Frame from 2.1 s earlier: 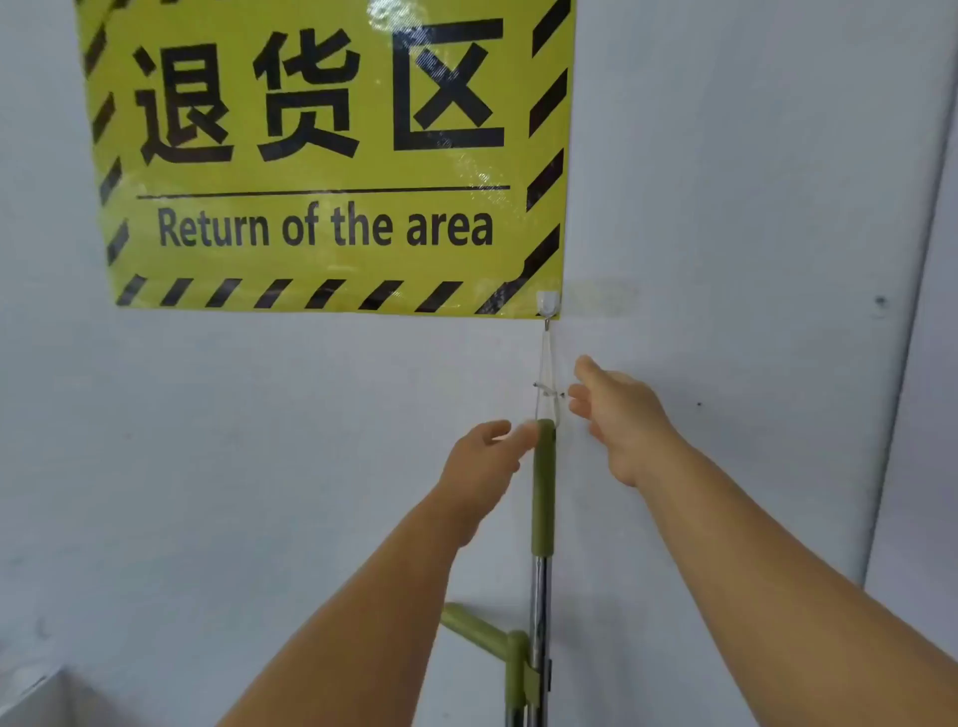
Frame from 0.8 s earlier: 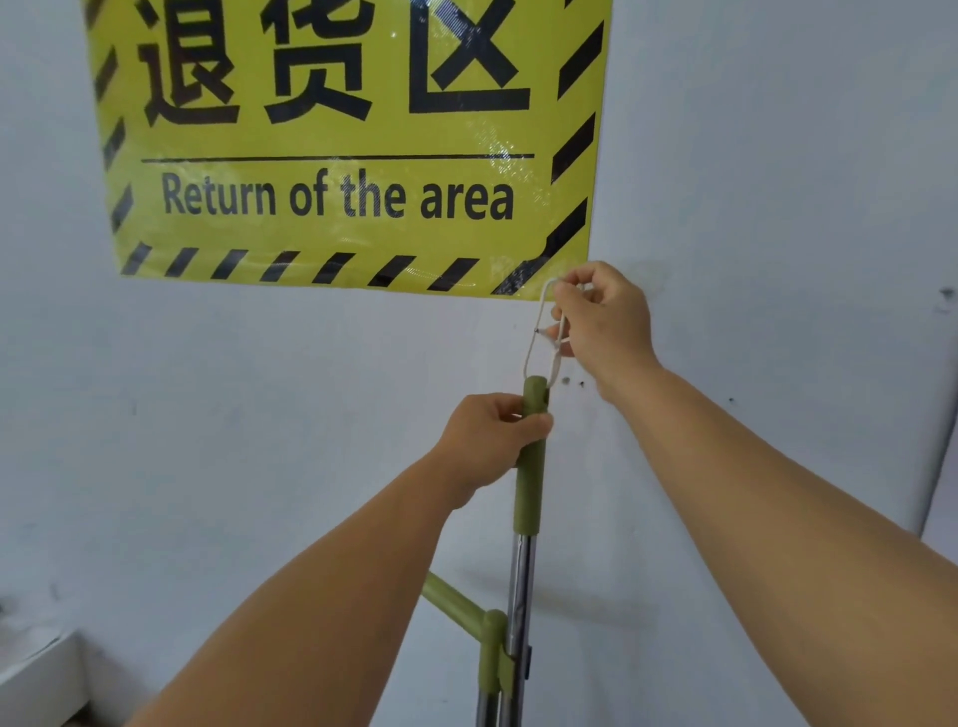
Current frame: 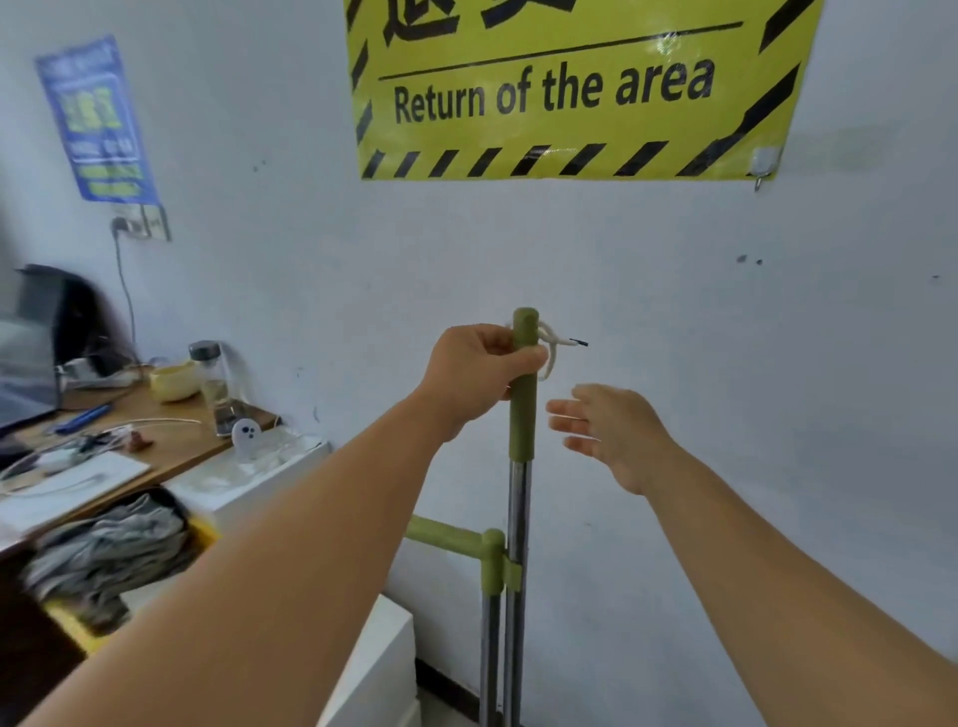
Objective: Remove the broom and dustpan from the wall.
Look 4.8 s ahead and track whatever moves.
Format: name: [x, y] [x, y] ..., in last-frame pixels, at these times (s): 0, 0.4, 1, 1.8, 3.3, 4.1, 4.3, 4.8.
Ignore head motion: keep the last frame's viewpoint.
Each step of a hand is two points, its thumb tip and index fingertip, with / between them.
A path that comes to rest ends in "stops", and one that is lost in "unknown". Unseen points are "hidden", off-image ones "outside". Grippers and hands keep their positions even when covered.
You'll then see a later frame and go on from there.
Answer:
green broom with metal pole: [518, 555] [397, 662] outside outside hidden hidden hidden hidden
green long-handled dustpan: [491, 615] outside outside outside hidden hidden hidden hidden
left hand: [541, 355]/[536, 354] [433, 392]/[422, 396] outside outside unknown
right hand: [577, 387]/[561, 395] [378, 512]/[377, 535] [211, 603]/[212, 653] unknown

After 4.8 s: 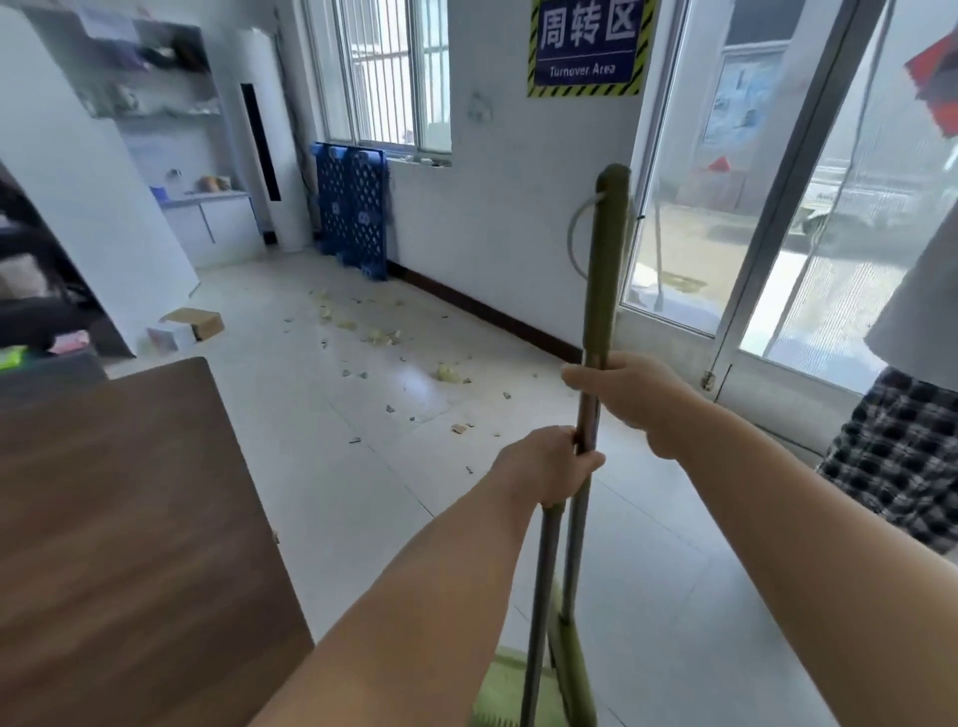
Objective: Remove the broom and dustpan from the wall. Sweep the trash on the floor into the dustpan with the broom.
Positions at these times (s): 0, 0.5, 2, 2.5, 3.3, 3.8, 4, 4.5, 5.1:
green broom with metal pole: [581, 502] [519, 349] [475, 288] [503, 281] [478, 291] [407, 283] [409, 279] [386, 278] [361, 277]
green long-handled dustpan: [527, 682] [493, 460] [420, 286] [439, 261] [430, 260] [378, 251] [379, 250] [384, 253] [336, 247]
paper and leaf trash scraps: [397, 352] [397, 352] [397, 352] [397, 352] [397, 352] [397, 352] [397, 352] [397, 352] [364, 263]
left hand: [604, 447]/[589, 443] [535, 331]/[523, 339] [424, 257]/[418, 256] [444, 246]/[443, 245] [431, 248]/[429, 247] [389, 237]/[387, 236] [391, 232]/[389, 231] [396, 236]/[394, 234] [356, 233]/[355, 231]
right hand: [559, 368]/[574, 378] [528, 246]/[512, 283] [471, 281]/[473, 280] [492, 284]/[495, 291] [468, 300]/[465, 300] [406, 292]/[400, 288] [406, 288]/[402, 284] unknown

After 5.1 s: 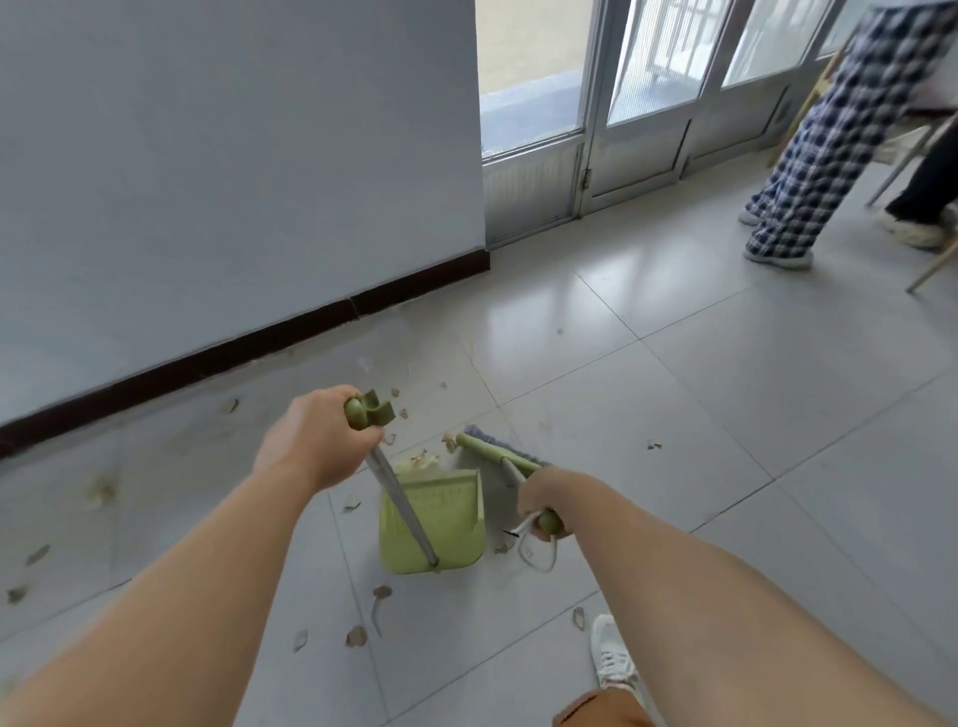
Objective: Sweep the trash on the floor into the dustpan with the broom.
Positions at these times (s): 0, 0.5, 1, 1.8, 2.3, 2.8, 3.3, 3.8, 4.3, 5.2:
green broom with metal pole: [516, 474] [595, 444] [699, 467] [401, 643] outside [339, 669] [150, 656] outside outside outside
green long-handled dustpan: [428, 520] [474, 527] [518, 516] outside outside outside outside outside outside outside
left hand: [380, 425]/[371, 426] [424, 432]/[418, 429] [459, 440]/[456, 436] [204, 608]/[197, 608] [164, 632]/[160, 626] [62, 671]/[60, 663] outside outside outside outside
right hand: [530, 509]/[523, 502] [614, 492]/[617, 484] [684, 507]/[687, 505] [400, 678]/[393, 689] outside [333, 653]/[315, 661] [163, 613]/[103, 647] outside outside outside

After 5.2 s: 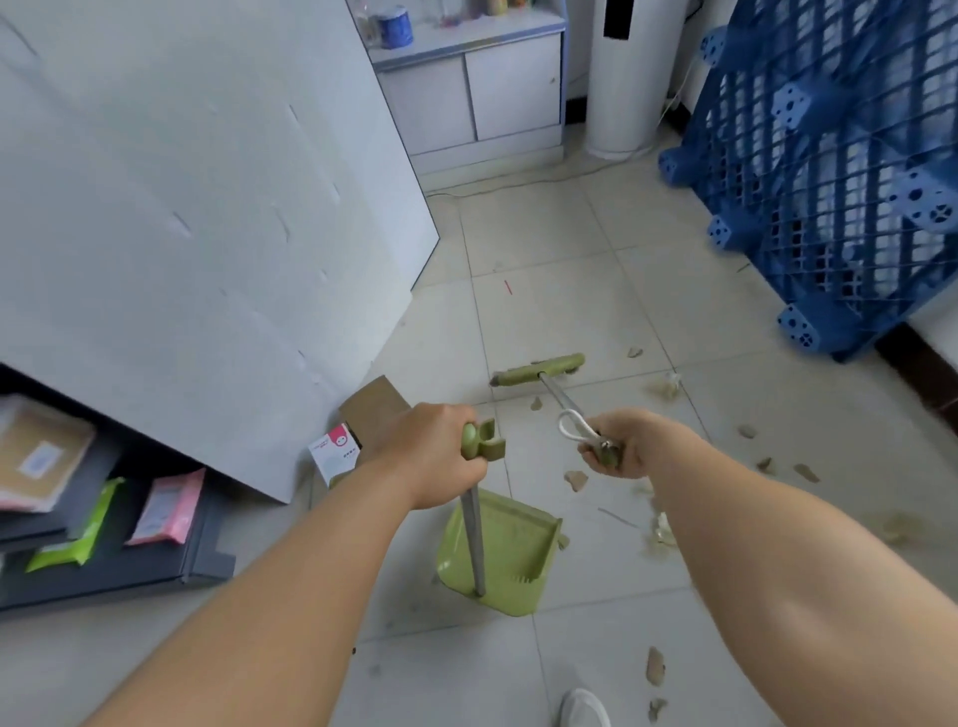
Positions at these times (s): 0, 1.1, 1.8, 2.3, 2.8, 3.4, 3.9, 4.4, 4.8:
green broom with metal pole: [564, 402] outside outside outside [773, 486] [707, 349] [813, 497] outside outside
green long-handled dustpan: [494, 552] outside hidden outside [648, 687] [677, 408] [703, 507] outside outside
paper and leaf trash scraps: [662, 525] outside outside [719, 567] [719, 567] [719, 567] [719, 567] outside [877, 630]
left hand: [478, 455]/[467, 451] outside outside outside [672, 539]/[657, 536] [674, 346]/[664, 341] [702, 416]/[690, 409] outside outside
right hand: [578, 434]/[579, 449] outside unknown

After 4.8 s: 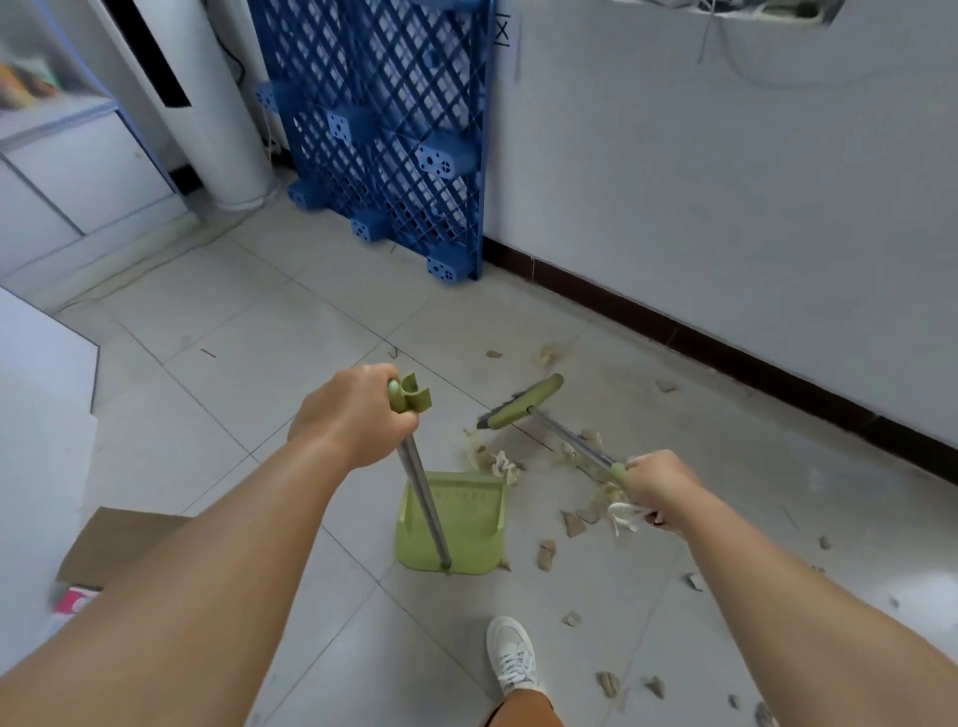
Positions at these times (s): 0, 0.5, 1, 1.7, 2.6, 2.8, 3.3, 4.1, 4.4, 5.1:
green broom with metal pole: [572, 439] [417, 320] [433, 355] [656, 574] [431, 352] [405, 327] [463, 307] [626, 431] [703, 538] [882, 634]
green long-handled dustpan: [448, 523] [379, 395] [385, 407] [491, 708] [414, 421] [407, 363] [428, 331] [512, 410] [532, 494] [747, 701]
paper and leaf trash scraps: [596, 487] [596, 487] [596, 487] [628, 517] [611, 509] [611, 509] [611, 509] [611, 509] [650, 518] [768, 611]
left hand: [408, 408]/[398, 409] [342, 340]/[329, 339] [351, 360]/[341, 358] [427, 557]/[417, 557] [376, 353]/[370, 352] [378, 313]/[372, 310] [409, 291]/[401, 291] [501, 331]/[494, 330] [534, 381]/[524, 383] [710, 517]/[696, 519]
right hand: [628, 472]/[626, 492] [453, 342]/[454, 356] [477, 381]/[477, 391] [736, 619]/[753, 653] [481, 361]/[476, 377] [446, 333]/[448, 347] [495, 318]/[500, 328] [668, 483]/[669, 484] [763, 596]/[768, 620] outside

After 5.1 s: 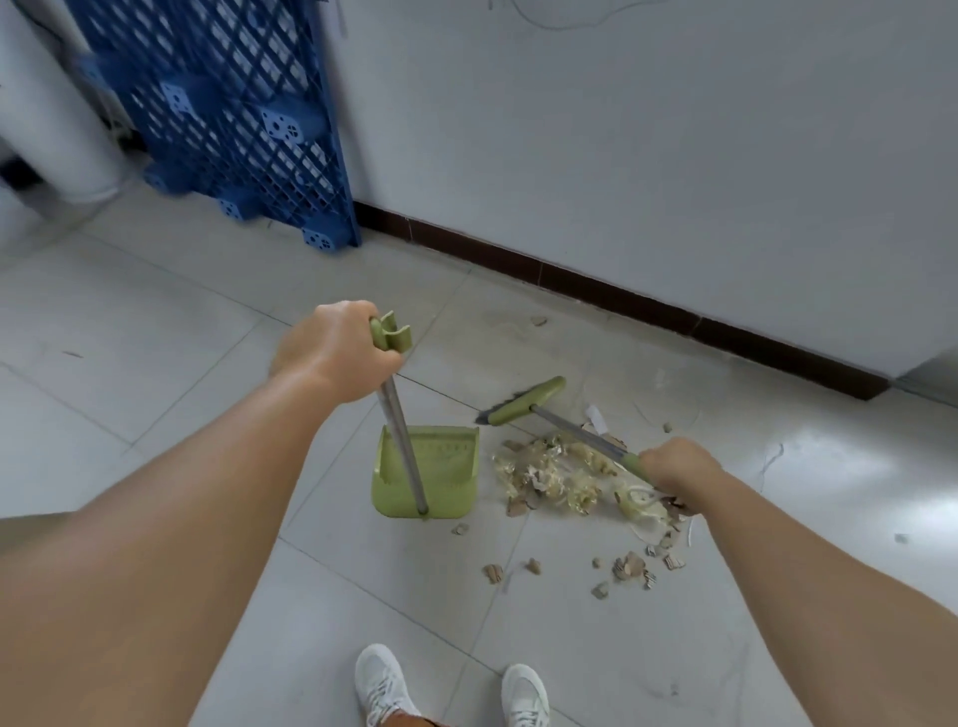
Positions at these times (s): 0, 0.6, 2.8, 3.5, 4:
green broom with metal pole: [582, 436] [440, 484] [598, 333] [633, 467] [711, 390]
green long-handled dustpan: [424, 472] [420, 617] [496, 325] [442, 399] [581, 349]
left hand: [390, 347]/[375, 349] [357, 506]/[345, 509] [486, 264]/[471, 266] [481, 292]/[468, 287] [611, 261]/[598, 258]
right hand: [648, 460]/[661, 480] [508, 484]/[504, 498] [615, 371]/[615, 368] [672, 531]/[658, 535] [714, 438]/[708, 437]

